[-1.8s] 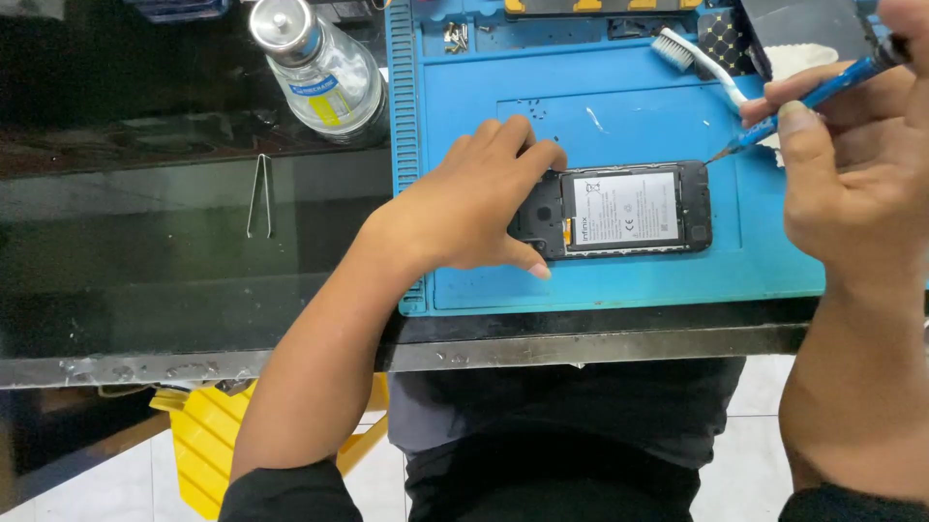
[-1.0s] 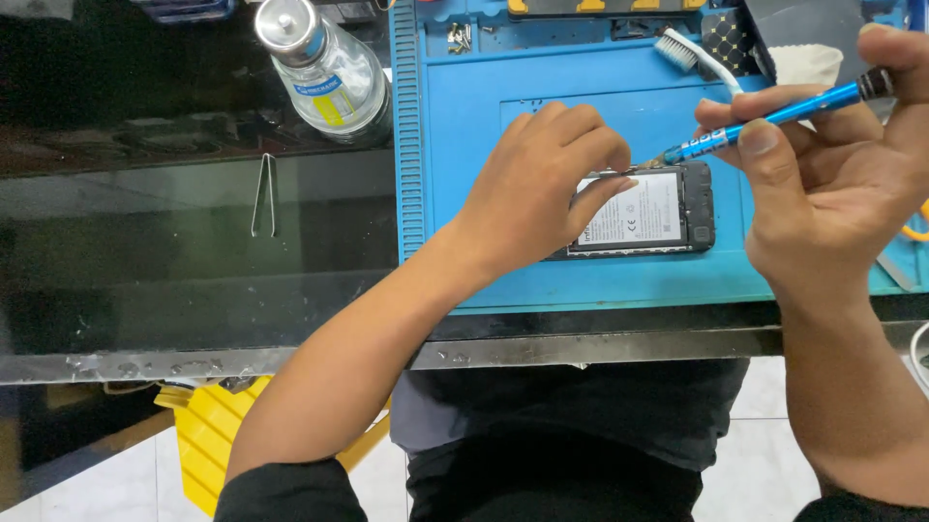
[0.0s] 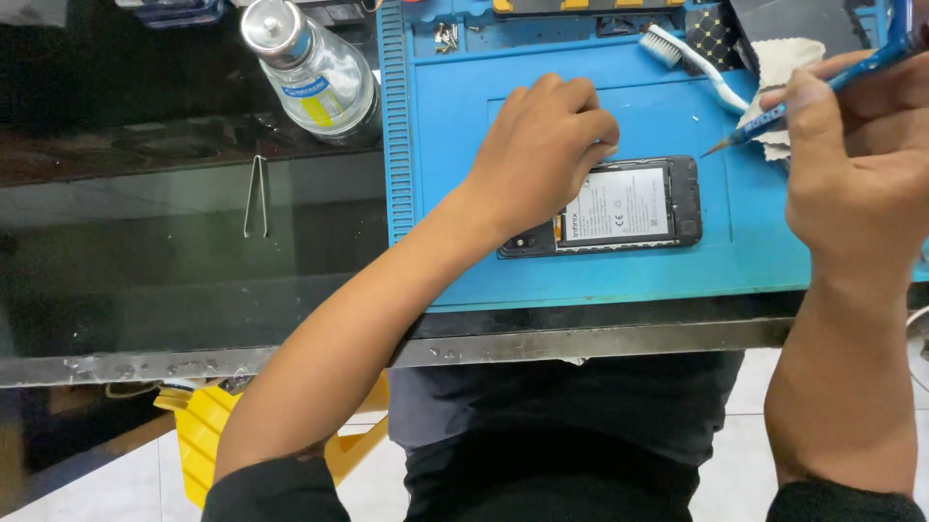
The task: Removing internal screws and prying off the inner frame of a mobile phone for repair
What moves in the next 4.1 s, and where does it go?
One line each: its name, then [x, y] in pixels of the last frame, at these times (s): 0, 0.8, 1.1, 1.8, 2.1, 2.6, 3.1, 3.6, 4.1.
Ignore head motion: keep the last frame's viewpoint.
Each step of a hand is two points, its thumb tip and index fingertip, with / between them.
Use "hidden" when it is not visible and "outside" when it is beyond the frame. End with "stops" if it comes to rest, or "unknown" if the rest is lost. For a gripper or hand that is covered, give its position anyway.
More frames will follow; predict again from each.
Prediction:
blue precision screwdriver: [806, 100] [788, 113] [782, 117] [765, 137] [771, 127] [771, 128] [776, 123] [770, 129] [769, 128]
left hand: [606, 138]/[604, 147] [659, 122]/[654, 144] [666, 125]/[662, 132] [576, 81]/[579, 69] [558, 78]/[560, 66] [536, 66]/[534, 57] [542, 73]/[539, 62] [568, 96]/[569, 91] [584, 121]/[582, 122]
right hand: [798, 77]/[811, 68] [766, 94]/[841, 22] [757, 100]/[825, 29] [744, 128]/[795, 78] [765, 119]/[810, 52] [771, 132]/[809, 52] [777, 126]/[818, 38] [752, 140]/[809, 49] [747, 145]/[813, 46]

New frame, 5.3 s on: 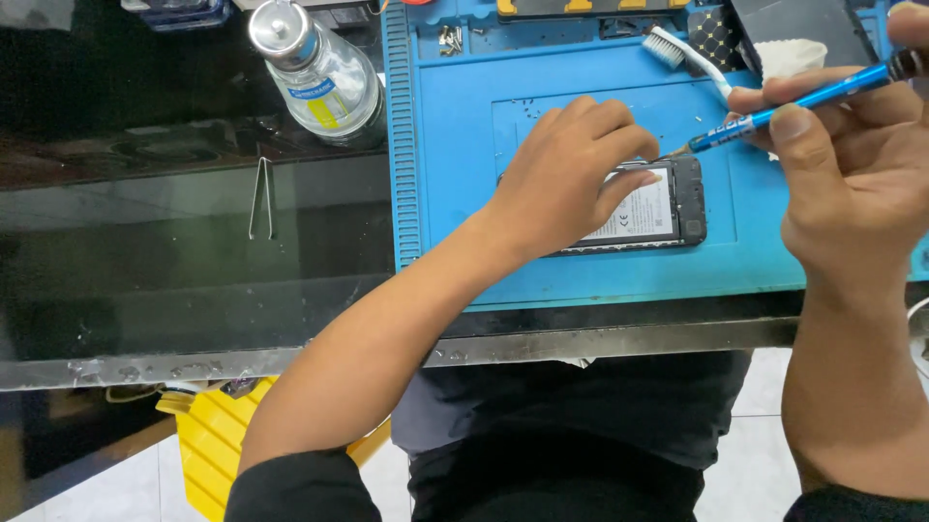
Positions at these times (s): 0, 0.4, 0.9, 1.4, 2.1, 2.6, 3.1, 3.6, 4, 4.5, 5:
blue precision screwdriver: [784, 113] [807, 109] [773, 135] [747, 163] [749, 161] [744, 157] [743, 160] [741, 163] [735, 164] [720, 144] [725, 151]
left hand: [654, 178]/[646, 160] [613, 140]/[615, 146] [608, 134]/[612, 142] [609, 136]/[610, 144] [599, 94]/[618, 78] [596, 82]/[613, 63] [586, 69]/[611, 37] [576, 74]/[603, 40] [566, 87]/[590, 55] [565, 92]/[579, 63] [589, 278]/[562, 182]
right hand: [779, 102]/[789, 82] [797, 97]/[832, 44] [751, 130]/[820, 48] [725, 166]/[777, 97] [749, 160]/[775, 104] [746, 147]/[778, 83] [748, 153]/[785, 83] [736, 166]/[774, 93] [735, 167]/[743, 122] [723, 166]/[687, 110] [724, 177]/[696, 112]

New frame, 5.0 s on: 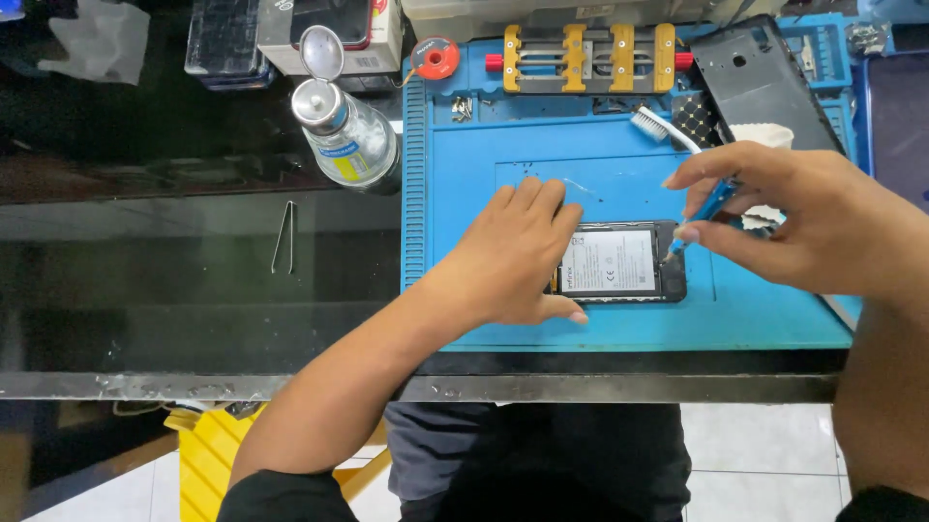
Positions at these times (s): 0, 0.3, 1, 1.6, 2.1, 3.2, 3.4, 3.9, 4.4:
blue precision screwdriver: [700, 218] [696, 207] [693, 205] stops
opened black phone with exposed battery: [594, 262] [587, 247] stops
left hand: [579, 323]/[555, 234] [575, 298]/[547, 227] [572, 212]/[566, 181] [562, 191]/[555, 170] [559, 188]/[554, 171] [566, 184]/[568, 166] stops
right hand: [700, 241]/[674, 182] [694, 229]/[677, 166] [699, 225]/[674, 154] [689, 219]/[661, 164] [684, 218]/[660, 159] [688, 229]/[661, 151] [678, 230]/[658, 153] [675, 242]/[653, 174] [679, 246]/[652, 168]

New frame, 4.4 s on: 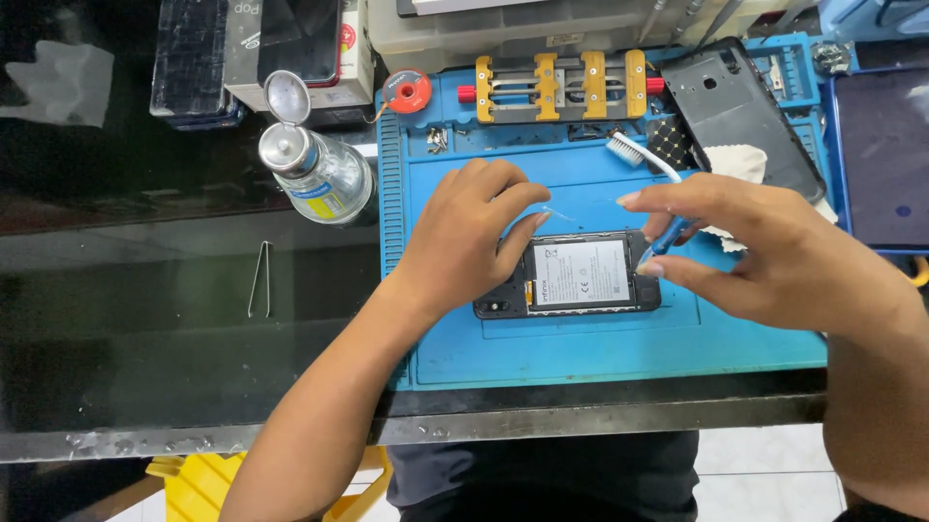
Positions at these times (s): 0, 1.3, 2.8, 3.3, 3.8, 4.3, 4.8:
blue precision screwdriver: [665, 239] [665, 245] [710, 154] [700, 164] [709, 206] [706, 201] [723, 192]
left hand: [542, 214]/[543, 200] [543, 219]/[544, 204] [507, 192]/[517, 165] [507, 187]/[519, 161] [506, 190]/[515, 181] [489, 181]/[503, 193] [526, 192]/[547, 200]
right hand: [660, 277]/[628, 203] [670, 270]/[629, 205] [680, 160]/[749, 83] [663, 180]/[735, 80] [678, 227]/[697, 147] [680, 217]/[700, 138] [696, 213]/[720, 127]

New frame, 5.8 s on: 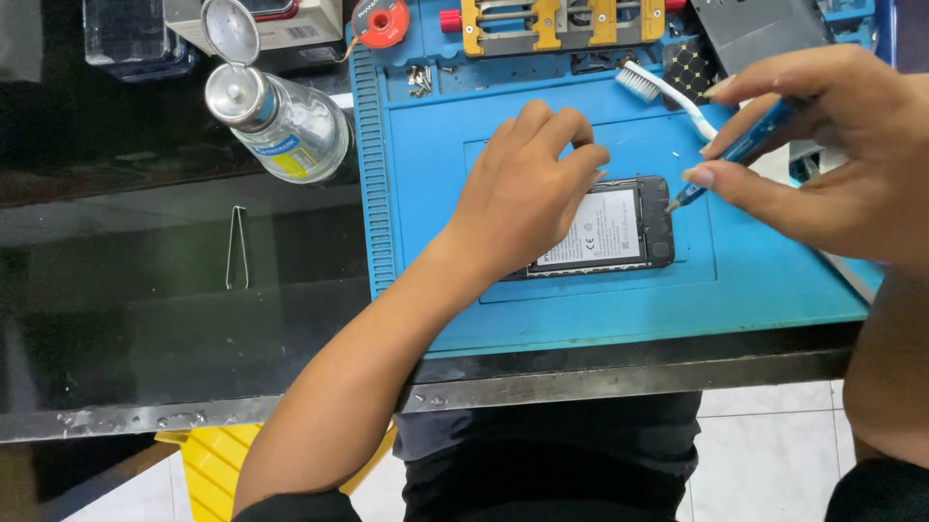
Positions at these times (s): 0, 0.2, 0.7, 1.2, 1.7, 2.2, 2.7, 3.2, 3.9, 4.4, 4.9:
blue precision screwdriver: [732, 154] [720, 173] [726, 177] [741, 202] [735, 203] stops
left hand: [588, 161]/[589, 161] [566, 154]/[560, 153] [540, 138]/[534, 143] [538, 136]/[531, 140] [540, 134]/[533, 138] [539, 133]/[532, 138] [536, 133]/[532, 139] [535, 133]/[528, 137] stops
right hand: [704, 179]/[732, 81] [697, 210]/[708, 124] [700, 210]/[713, 136] [724, 222]/[713, 197] [721, 227]/[692, 179] [715, 252]/[698, 174] [720, 252]/[690, 177] [734, 234]/[690, 182] [726, 223]/[696, 150] [717, 247]/[689, 153] [725, 244]/[688, 163]

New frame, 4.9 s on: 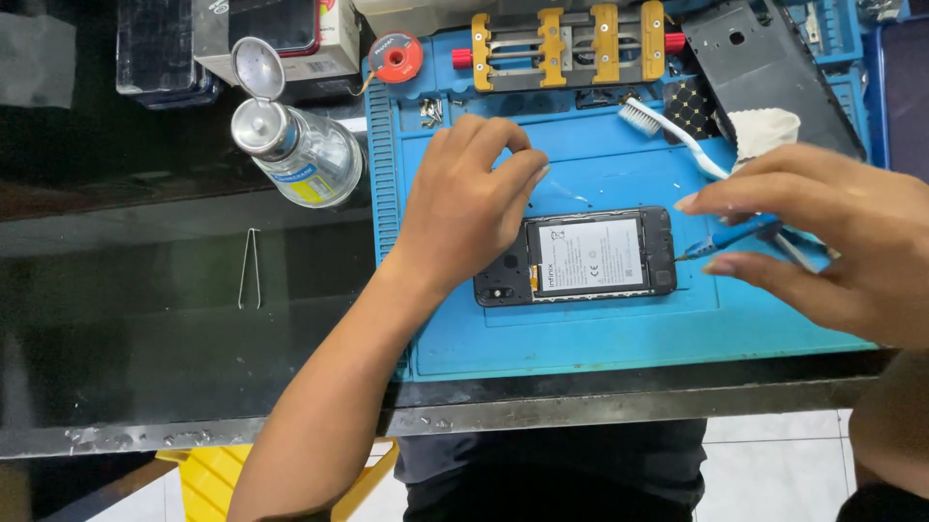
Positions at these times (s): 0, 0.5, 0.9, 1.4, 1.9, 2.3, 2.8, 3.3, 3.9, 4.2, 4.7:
blue precision screwdriver: [732, 235] [742, 225] [734, 227] [721, 230] [735, 229] [726, 251] [731, 244] [731, 237] [681, 151] [673, 161] [699, 132]
left hand: [538, 164]/[534, 164] [540, 164]/[533, 165] [540, 163]/[533, 167] [542, 165]/[534, 167] [547, 168]/[540, 170] [553, 174]/[546, 177] [557, 181]/[553, 181] [561, 181]/[556, 182] [582, 201]/[583, 176] [577, 187]/[573, 187] [584, 184]/[600, 176]
right hand: [725, 273]/[688, 195] [723, 251]/[715, 175] [733, 251]/[702, 174] [727, 247]/[699, 192] [731, 234]/[736, 194] [726, 259]/[722, 244] [736, 258]/[717, 232] [726, 252]/[725, 225] [675, 169]/[692, 127] [653, 164]/[678, 142] [684, 142]/[705, 111]

